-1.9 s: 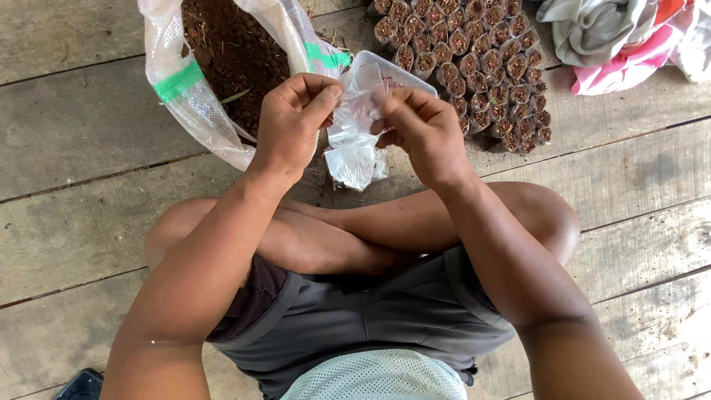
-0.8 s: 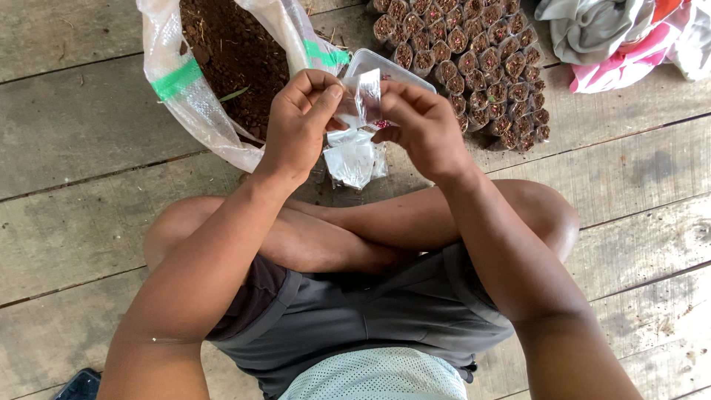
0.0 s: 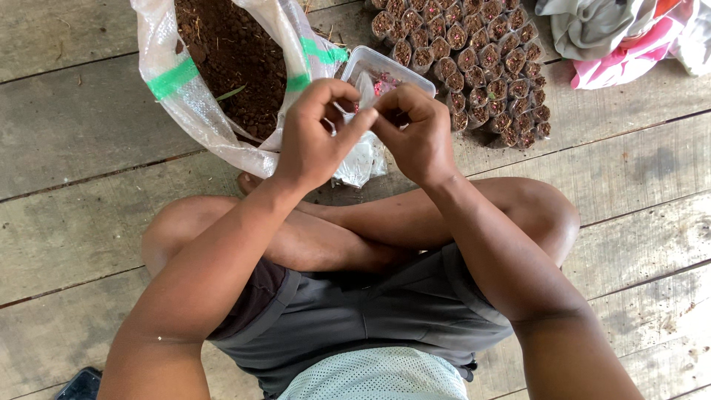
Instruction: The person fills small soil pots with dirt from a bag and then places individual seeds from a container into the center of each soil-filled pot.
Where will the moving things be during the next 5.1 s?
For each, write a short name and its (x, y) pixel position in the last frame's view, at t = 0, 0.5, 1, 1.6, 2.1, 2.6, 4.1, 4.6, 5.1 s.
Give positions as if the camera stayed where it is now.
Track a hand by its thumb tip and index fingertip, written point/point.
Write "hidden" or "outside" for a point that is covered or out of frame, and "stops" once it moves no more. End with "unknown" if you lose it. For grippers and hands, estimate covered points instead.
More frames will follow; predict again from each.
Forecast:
small clear plastic seedling bag: (362, 100) (361, 111) (364, 104) (351, 106) (351, 107) (358, 95) (233, 32) (219, 39) (215, 41)
left hand: (375, 105)/(359, 98) (352, 103)/(349, 106) (354, 115)/(348, 115) (344, 106)/(333, 103) (343, 107)/(338, 108) (354, 102)/(350, 103) (224, 26)/(240, 6) (206, 20)/(221, 17) (206, 13)/(213, 3)
right hand: (365, 109)/(376, 113) (356, 124)/(368, 121) (377, 104)/(389, 105) (378, 125)/(356, 115) (370, 141)/(347, 116) (356, 120)/(352, 112) (229, 40)/(215, 25) (222, 45)/(201, 33) (217, 45)/(187, 29)

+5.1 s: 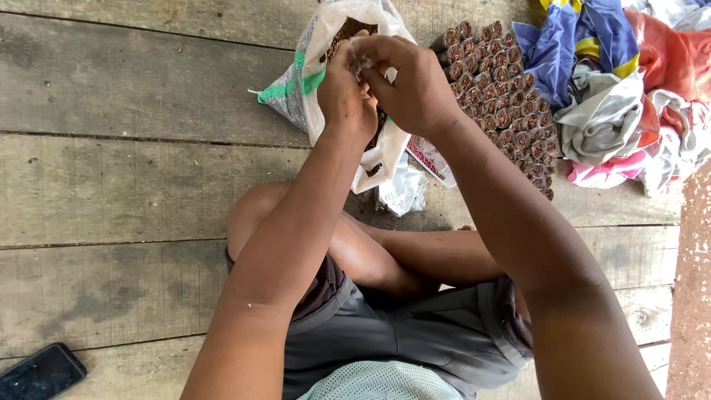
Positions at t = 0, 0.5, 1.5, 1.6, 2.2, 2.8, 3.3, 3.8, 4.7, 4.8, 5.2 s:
small clear plastic seedling bag: (360, 64) (344, 52) (347, 53) (347, 52) (352, 66) (357, 68) (358, 68) (365, 64) (368, 66) stops
left hand: (360, 42)/(363, 36) (331, 38)/(346, 25) (339, 47)/(351, 39) (339, 50)/(351, 40) (339, 71)/(357, 63) (342, 72)/(360, 69) (344, 71)/(362, 76) (353, 63)/(368, 65) (347, 54)/(375, 57) stops
right hand: (368, 69)/(353, 50) (383, 85)/(358, 86) (368, 122)/(372, 116) (368, 117)/(373, 108) (372, 61)/(373, 58) (373, 55)/(358, 49) (372, 64)/(362, 62) (371, 68)/(372, 67) (382, 68)/(378, 67) (383, 65)/(375, 71) (387, 60)/(362, 52)

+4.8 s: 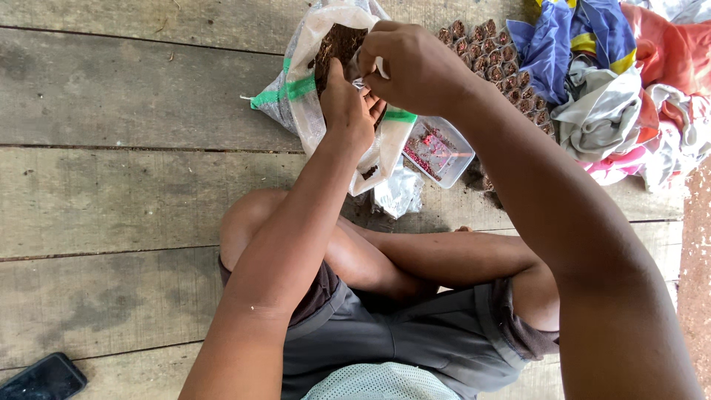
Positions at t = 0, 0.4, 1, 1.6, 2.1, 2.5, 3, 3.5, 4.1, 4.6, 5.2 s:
small clear plastic seedling bag: (357, 72) (360, 75) (343, 55) (342, 60) (342, 75) (349, 75) (349, 75) (351, 76) (356, 80) (358, 76) (360, 76)
left hand: (335, 59)/(363, 62) (337, 58)/(363, 61) (318, 51)/(349, 47) (322, 55)/(353, 51) (314, 68)/(344, 65) (326, 68)/(357, 70) (329, 66)/(359, 67) (335, 66)/(356, 67) (335, 60)/(357, 74) (335, 56)/(368, 65) (329, 51)/(367, 73)
right hand: (372, 69)/(364, 76) (376, 64)/(350, 57) (390, 94)/(371, 101) (362, 142)/(369, 138) (375, 85)/(376, 81) (369, 56)/(355, 53) (364, 52)/(344, 45) (363, 49)/(346, 36) (374, 72)/(353, 82) (383, 60)/(362, 54) (392, 64)/(351, 67)

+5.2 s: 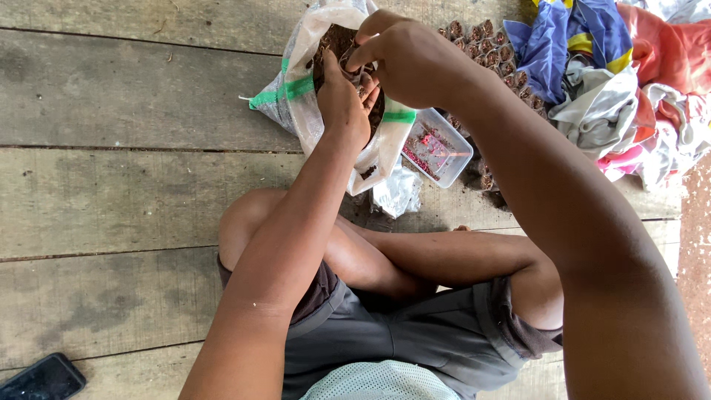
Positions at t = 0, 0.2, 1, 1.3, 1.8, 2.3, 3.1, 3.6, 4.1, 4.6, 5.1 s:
small clear plastic seedling bag: (357, 76) (357, 74) (353, 56) (344, 59) (343, 65) (329, 57) (334, 61) (346, 70) stops
left hand: (325, 51)/(363, 73) (326, 52)/(365, 69) (316, 59)/(350, 57) (318, 48)/(352, 55) (315, 47)/(347, 55) (309, 51)/(336, 52) (311, 51)/(344, 55) (316, 59)/(359, 74) (319, 56)/(368, 63) (318, 56)/(354, 63) (324, 55)/(353, 56)
right hand: (389, 64)/(347, 67) (382, 70)/(346, 71) (371, 37)/(358, 44) (364, 50)/(356, 51) (373, 49)/(340, 59) (371, 117)/(373, 130) (361, 129)/(364, 120) (365, 58)/(360, 52) (364, 52)/(347, 43) (376, 46)/(355, 38) (357, 59)/(348, 53)

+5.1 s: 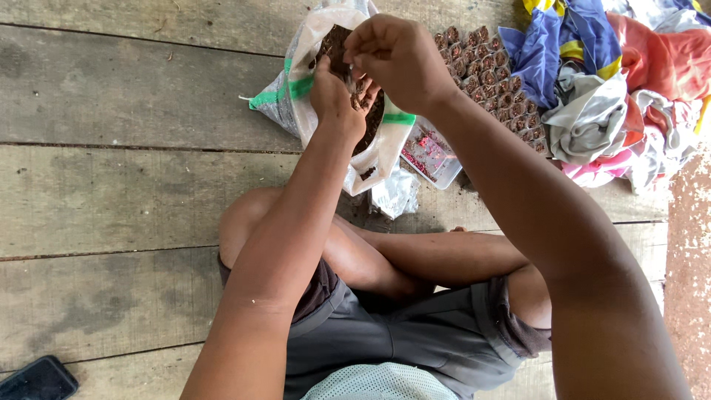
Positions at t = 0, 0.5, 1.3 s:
left hand: (325, 57)/(354, 59) (327, 58)/(349, 61) (314, 52)/(344, 44)
right hand: (358, 62)/(350, 56) (367, 71)/(360, 74) (364, 124)/(350, 123)

